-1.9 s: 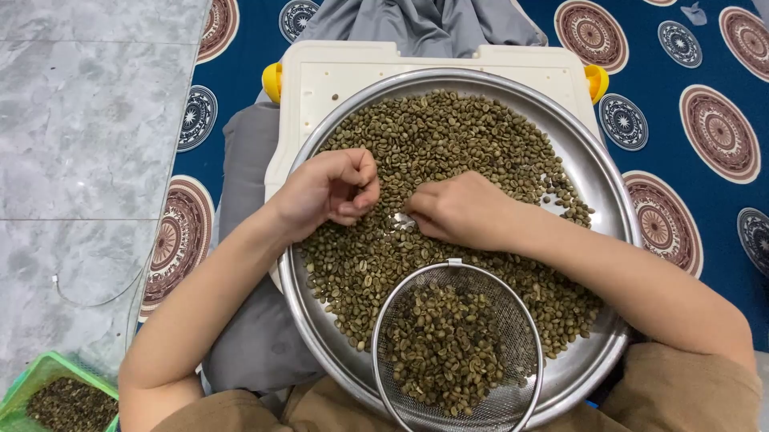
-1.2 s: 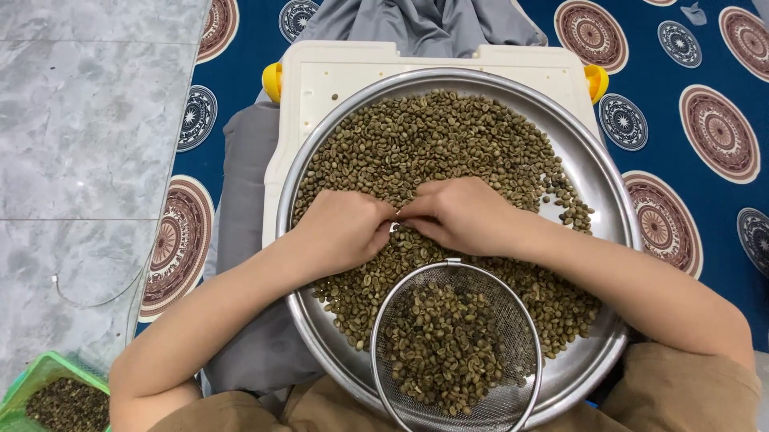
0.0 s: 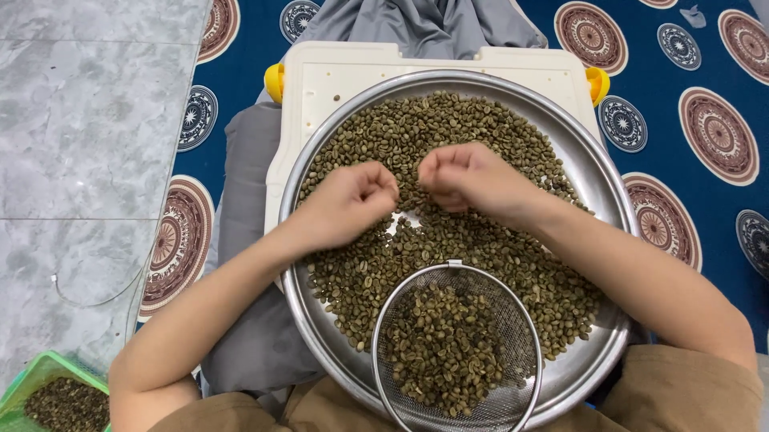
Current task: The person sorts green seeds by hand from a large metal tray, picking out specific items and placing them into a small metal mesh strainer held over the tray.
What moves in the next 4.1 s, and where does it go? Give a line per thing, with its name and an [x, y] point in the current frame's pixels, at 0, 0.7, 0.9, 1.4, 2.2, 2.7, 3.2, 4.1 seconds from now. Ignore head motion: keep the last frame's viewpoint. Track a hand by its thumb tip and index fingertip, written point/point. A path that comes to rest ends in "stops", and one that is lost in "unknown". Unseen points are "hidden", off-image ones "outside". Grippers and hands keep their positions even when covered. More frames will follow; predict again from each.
left hand: [388, 193]/[394, 202] [381, 217]/[388, 216] [384, 215]/[386, 212] [396, 204]/[392, 206] [386, 208]/[394, 207] [384, 212]/[392, 204] [384, 214]/[389, 208] [384, 192]/[385, 199]
right hand: [434, 181]/[428, 191] [415, 222]/[407, 216] [414, 221]/[412, 217] [425, 203]/[419, 212] [424, 206]/[418, 198] [428, 200]/[424, 194] [421, 220]/[411, 210] [437, 181]/[437, 184]

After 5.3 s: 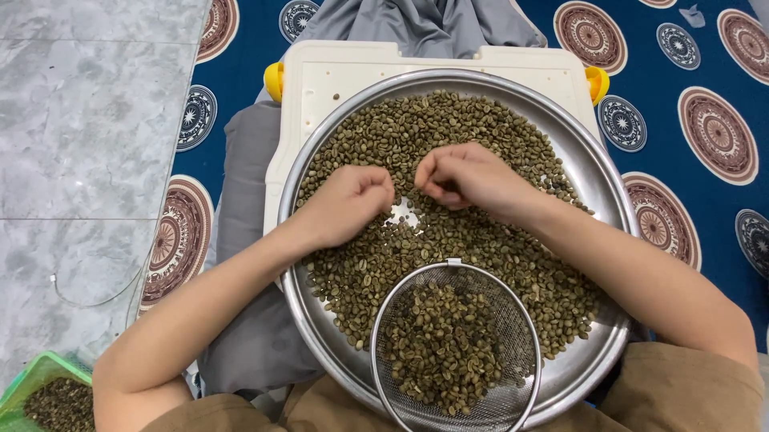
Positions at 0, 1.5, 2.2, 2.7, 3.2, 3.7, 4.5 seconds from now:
left hand: [379, 193]/[387, 212] [454, 355]/[471, 363] [452, 141]/[471, 138] [429, 170]/[448, 173] [469, 111]/[480, 112] [476, 143]/[467, 137] [467, 138]/[472, 135]
right hand: [434, 175]/[423, 184] [506, 406]/[451, 390] [485, 137]/[470, 130] [499, 148]/[489, 143] [488, 162]/[485, 156] [508, 155]/[502, 151] [491, 163]/[488, 162]

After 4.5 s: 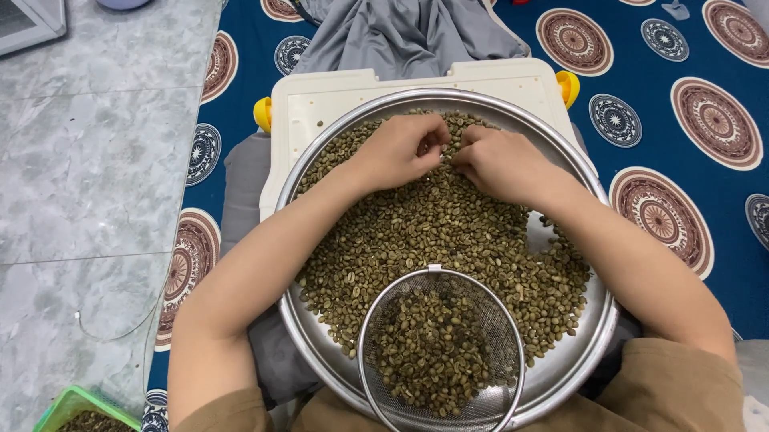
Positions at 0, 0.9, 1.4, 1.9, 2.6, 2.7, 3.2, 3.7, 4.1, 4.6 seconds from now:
left hand: [435, 147]/[440, 144] [418, 138]/[429, 150] [412, 142]/[419, 139] [418, 167]/[428, 163] [413, 132]/[416, 145] [415, 129]/[420, 146] [416, 131]/[424, 141] [419, 145]/[430, 144] [416, 148]/[425, 148] [415, 151]/[424, 154]
right hand: [465, 169]/[463, 168] [453, 168]/[455, 164] [485, 110]/[473, 107] [451, 160]/[441, 153] [439, 158]/[437, 151] [440, 157]/[435, 150] [465, 116]/[457, 130] [448, 151]/[438, 143] [442, 153]/[442, 153] [463, 153]/[453, 154]

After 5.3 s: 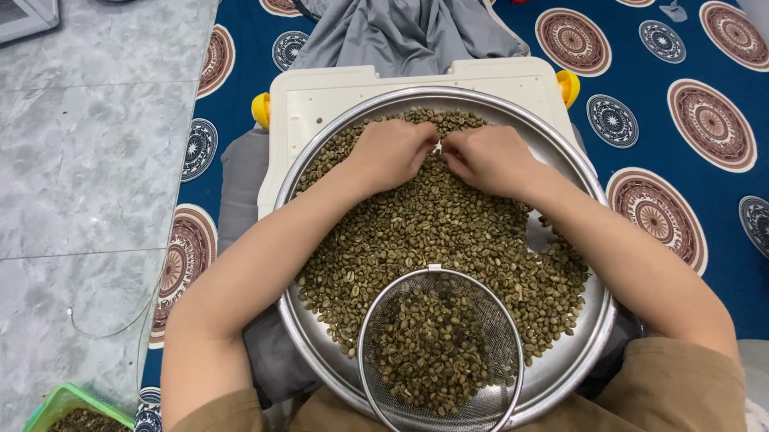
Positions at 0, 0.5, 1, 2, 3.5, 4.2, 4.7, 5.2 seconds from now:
small green coffee bean: hidden hidden [444, 150] [447, 117] hidden hidden hidden hidden
left hand: [423, 141]/[431, 136] [428, 151]/[420, 154] [425, 150]/[431, 149] [440, 124]/[436, 124] [431, 155]/[435, 149] [430, 140]/[432, 132] [416, 150]/[425, 157] [413, 133]/[427, 133]
right hand: [452, 156]/[454, 152] [468, 121]/[457, 127] [461, 158]/[451, 155] [448, 120]/[445, 127] [482, 104]/[478, 111] [478, 116]/[462, 107] [473, 137]/[452, 126] [459, 139]/[452, 132]

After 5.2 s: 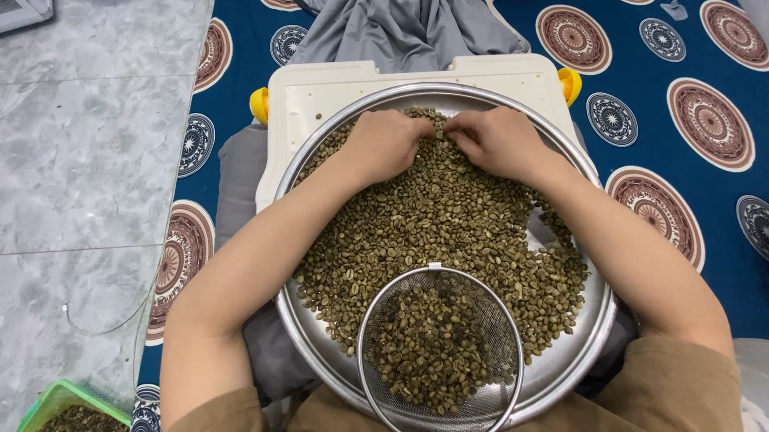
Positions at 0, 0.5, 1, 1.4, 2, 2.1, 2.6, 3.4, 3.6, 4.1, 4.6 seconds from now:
left hand: [411, 131]/[426, 131] [433, 132]/[428, 132] [433, 135]/[424, 141] [413, 128]/[409, 136] [374, 103]/[383, 107] [380, 100]/[387, 111] [391, 169]/[419, 173] [383, 130]/[386, 133] [383, 129]/[387, 131] [386, 136]/[386, 136] [401, 150]/[407, 149]
right hand: [458, 137]/[451, 130] [461, 127]/[453, 124] [450, 127]/[448, 123] [434, 126]/[436, 125] [434, 138]/[433, 137] [434, 138]/[432, 132] [454, 103]/[441, 108] [429, 137]/[422, 135] [429, 137]/[420, 134] [439, 127]/[435, 122] [441, 138]/[434, 132]

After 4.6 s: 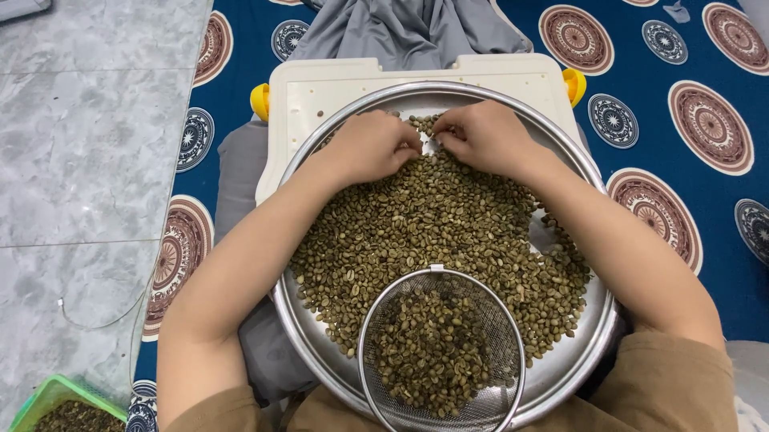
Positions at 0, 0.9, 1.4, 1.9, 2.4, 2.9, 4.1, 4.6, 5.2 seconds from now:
left hand: [407, 149]/[413, 148] [394, 114]/[400, 127] [409, 131]/[417, 128] [413, 142]/[418, 144] [404, 106]/[407, 112] [396, 109]/[395, 117] [415, 138]/[411, 129] [393, 91]/[396, 87] [388, 161]/[398, 158]
right hand: [447, 137]/[440, 131] [459, 99]/[455, 114] [435, 148]/[430, 146] [456, 105]/[450, 114] [436, 149]/[425, 141] [431, 146]/[429, 139] [466, 109]/[454, 102] [358, 206]/[361, 184] [426, 145]/[416, 142]

